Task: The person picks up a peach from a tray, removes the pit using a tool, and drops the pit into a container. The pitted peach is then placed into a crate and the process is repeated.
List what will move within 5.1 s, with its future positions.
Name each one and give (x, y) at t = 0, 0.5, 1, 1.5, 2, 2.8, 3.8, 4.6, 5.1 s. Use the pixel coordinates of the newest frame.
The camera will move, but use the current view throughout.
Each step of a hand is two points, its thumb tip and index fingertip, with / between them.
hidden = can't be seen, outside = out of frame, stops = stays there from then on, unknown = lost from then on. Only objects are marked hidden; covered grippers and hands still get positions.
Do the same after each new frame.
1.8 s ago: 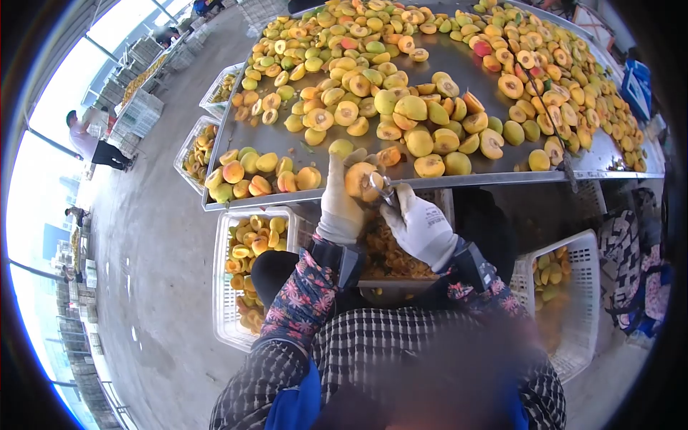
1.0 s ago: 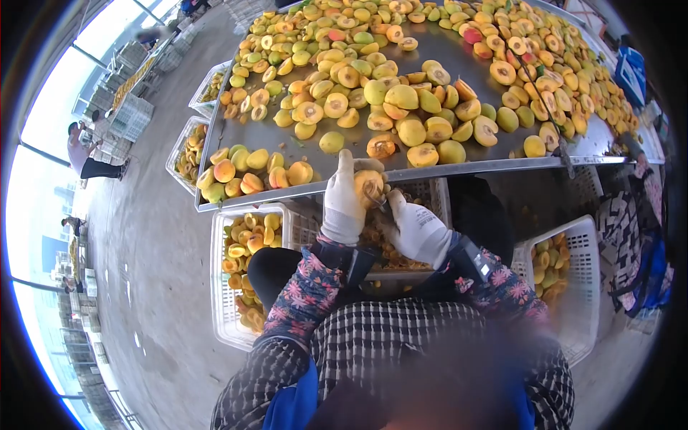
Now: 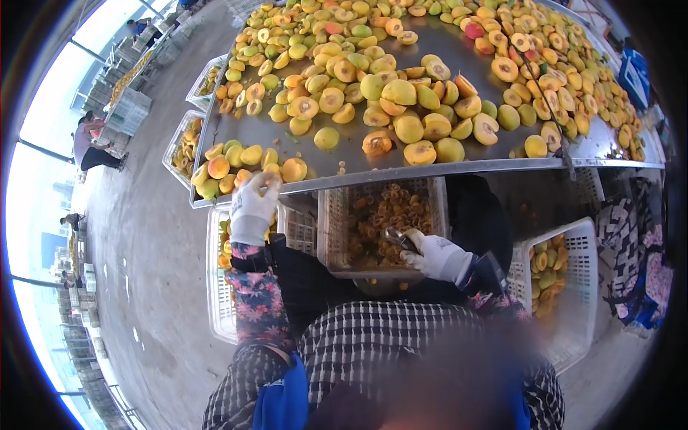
metal pitting tool: (400, 239) (399, 226) (394, 172) (378, 192) (380, 204) (400, 217) (401, 240) (366, 190) (364, 205)
orange peach half: (376, 143) (383, 148) (357, 164) (358, 178) (366, 186) (382, 192) hidden hidden hidden
greenish-yellow peach half: (327, 138) (327, 138) (327, 138) (327, 138) (327, 138) (327, 138) (329, 137) (350, 175) (349, 192)
left hand: (279, 176)/(274, 169) (388, 147)/(379, 134) (343, 145)/(355, 130) (322, 148)/(359, 143) (345, 144)/(378, 159) (358, 140)/(381, 164) (334, 142)/(329, 125) (323, 157)/(353, 151) (321, 156)/(354, 170)
right hand: (402, 253)/(407, 245) (400, 242)/(406, 236) (393, 203)/(399, 185) (380, 211)/(385, 190) (381, 222)/(388, 205) (410, 230)/(404, 243) (409, 250)/(406, 227) (366, 208)/(371, 190) (363, 225)/(372, 206)

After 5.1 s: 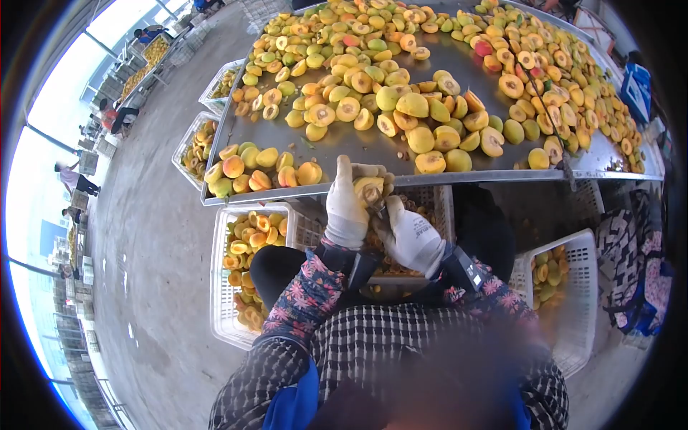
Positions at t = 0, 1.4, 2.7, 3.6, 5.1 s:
metal pitting tool: (380, 206) (419, 240) (407, 193) (396, 212) (394, 214)
yellow peach half: (363, 119) (363, 119) (391, 183) (389, 194) (388, 199)
left hand: (343, 158)/(373, 172) (303, 185)/(295, 181) (371, 162)/(388, 160) (364, 170)/(387, 177) (368, 164)/(391, 187)
right hand: (378, 225)/(387, 208) (423, 253)/(420, 239) (409, 213)/(415, 191) (394, 225)/(403, 214) (390, 227)/(387, 222)

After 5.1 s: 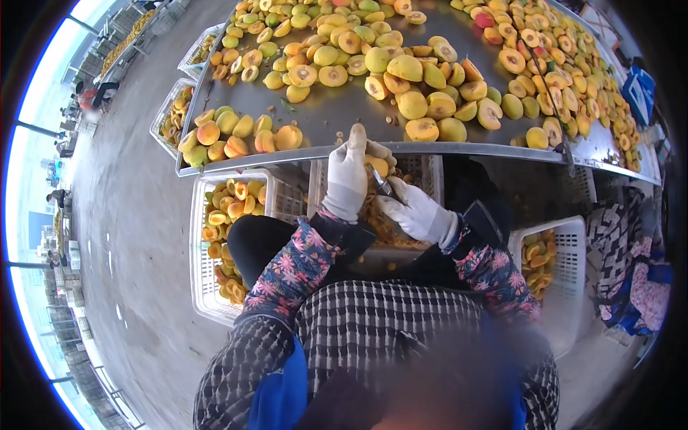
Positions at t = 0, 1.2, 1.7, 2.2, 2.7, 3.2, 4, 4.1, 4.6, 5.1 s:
metal pitting tool: (382, 185) (381, 191) (398, 218) (396, 218) (384, 204) (353, 158) (394, 155) (403, 149) (394, 165) (387, 177)
yellow peach half: (302, 75) (302, 75) (302, 75) (303, 75) (290, 85) (337, 140) (376, 144) (370, 145) (374, 150) (379, 161)
left hand: (353, 128)/(379, 155) (332, 129)/(356, 146) (239, 166)/(234, 153) (305, 76)/(284, 69) (284, 78)/(289, 70) (294, 121)/(326, 114) (354, 128)/(369, 114) (354, 142)/(368, 118) (347, 123)/(367, 124) (358, 131)/(372, 134)
right hand: (377, 200)/(374, 193) (378, 209)/(374, 212) (404, 229)/(404, 206) (402, 229)/(400, 206) (391, 222)/(389, 202) (354, 173)/(363, 158) (394, 173)/(399, 154) (401, 172)/(407, 152) (391, 182)/(400, 161) (387, 195)/(393, 178)

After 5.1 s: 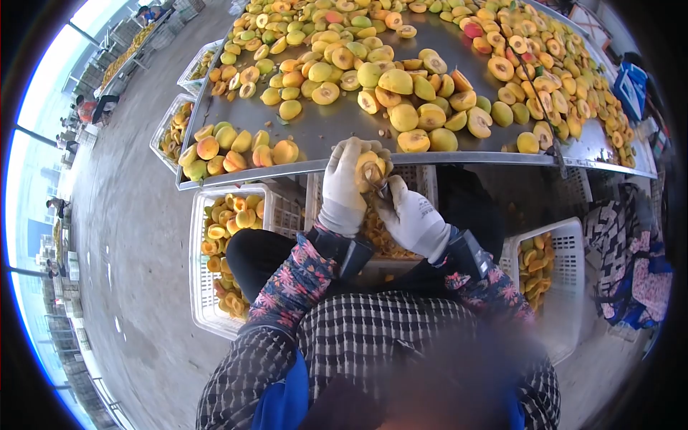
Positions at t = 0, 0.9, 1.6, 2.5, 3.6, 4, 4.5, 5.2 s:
metal pitting tool: (380, 187) (377, 239) (374, 222) (392, 169) (369, 155) (362, 170) (372, 172) (364, 182)
yellow peach half: (371, 171) (371, 198) hidden hidden hidden hidden hidden hidden
yellow peach half: (368, 102) (368, 102) (368, 102) (347, 127) (350, 144) (349, 152) (357, 152) (351, 165)
left hand: (350, 143)/(363, 146) (346, 159)/(373, 167) (313, 128)/(306, 103) (326, 111)/(350, 105) (315, 122)/(341, 118) (303, 119)/(346, 129) (325, 133)/(352, 128) (310, 137)/(350, 140)
right hand: (379, 204)/(385, 187) (388, 243)/(375, 260) (380, 245)/(382, 225) (391, 200)/(393, 183) (358, 195)/(364, 175) (366, 191)/(375, 165) (367, 197)/(371, 167) (362, 202)/(363, 176)

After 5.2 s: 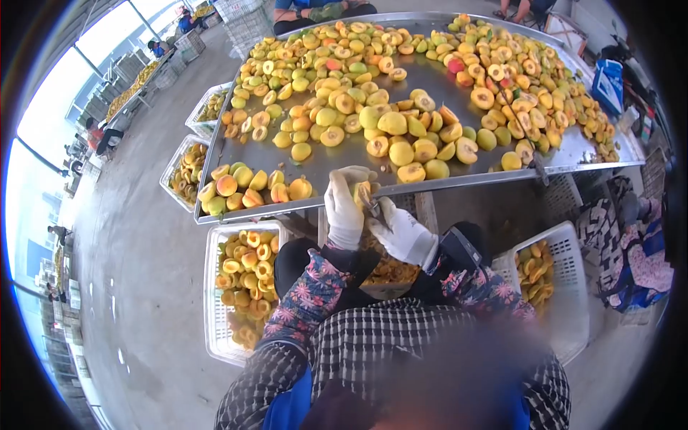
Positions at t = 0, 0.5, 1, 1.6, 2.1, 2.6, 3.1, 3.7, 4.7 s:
metal pitting tool: (374, 207) (377, 210) (385, 219) (390, 216) (390, 222) (385, 211) (398, 236) (389, 234) (369, 199)
yellow peach half: (362, 195) (367, 191) (376, 204) (381, 206) (387, 207) (362, 205) (297, 209) hidden hidden
greenish-yellow peach half: (301, 152) (301, 152) (301, 152) (301, 152) (301, 152) (301, 152) (301, 152) (304, 149) (357, 184)
left hand: (331, 171)/(361, 174) (336, 165)/(369, 174) (365, 168)/(379, 195) (375, 169)/(384, 193) (380, 173)/(389, 192) (340, 174)/(355, 187) (293, 184)/(302, 190) (308, 154)/(311, 145) (339, 172)/(359, 167)
right hand: (373, 224)/(372, 203) (376, 223)/(377, 202) (375, 236)/(377, 217) (390, 225)/(389, 232) (387, 235)/(381, 235) (390, 233)/(388, 224) (401, 243)/(408, 234) (391, 242)/(397, 234) (371, 214)/(375, 198)

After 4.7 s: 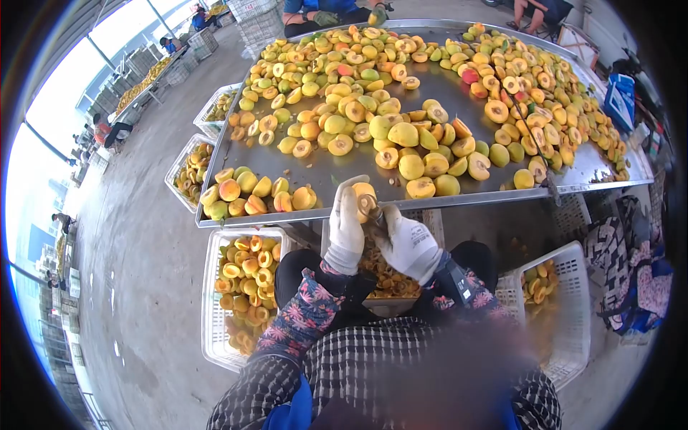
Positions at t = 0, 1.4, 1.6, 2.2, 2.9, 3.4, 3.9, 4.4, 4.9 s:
metal pitting tool: (375, 216) (383, 232) (385, 230) (388, 240) (399, 245) (407, 239) (392, 263) (398, 260) (387, 216)
greenish-yellow peach half: (363, 200) (376, 222) (377, 226) (383, 225) (393, 226) (378, 227) hidden hidden hidden
yellow-orange peach half: (387, 158) (387, 158) (387, 158) (387, 158) (387, 158) (387, 158) (387, 158) (376, 160) (369, 199)
left hand: (344, 187)/(367, 181) (365, 192)/(382, 206) (365, 195)/(381, 209) (367, 195)/(384, 208) (387, 194)/(399, 209) (362, 196)/(375, 205) (372, 165)/(363, 155) (380, 160)/(369, 150) (340, 176)/(371, 176)
right hand: (377, 232)/(382, 215) (389, 249)/(389, 217) (392, 246)/(390, 216) (385, 252)/(387, 252) (406, 243)/(398, 259) (414, 243)/(403, 259) (398, 273)/(398, 255) (402, 271)/(399, 253) (392, 233)/(396, 210)

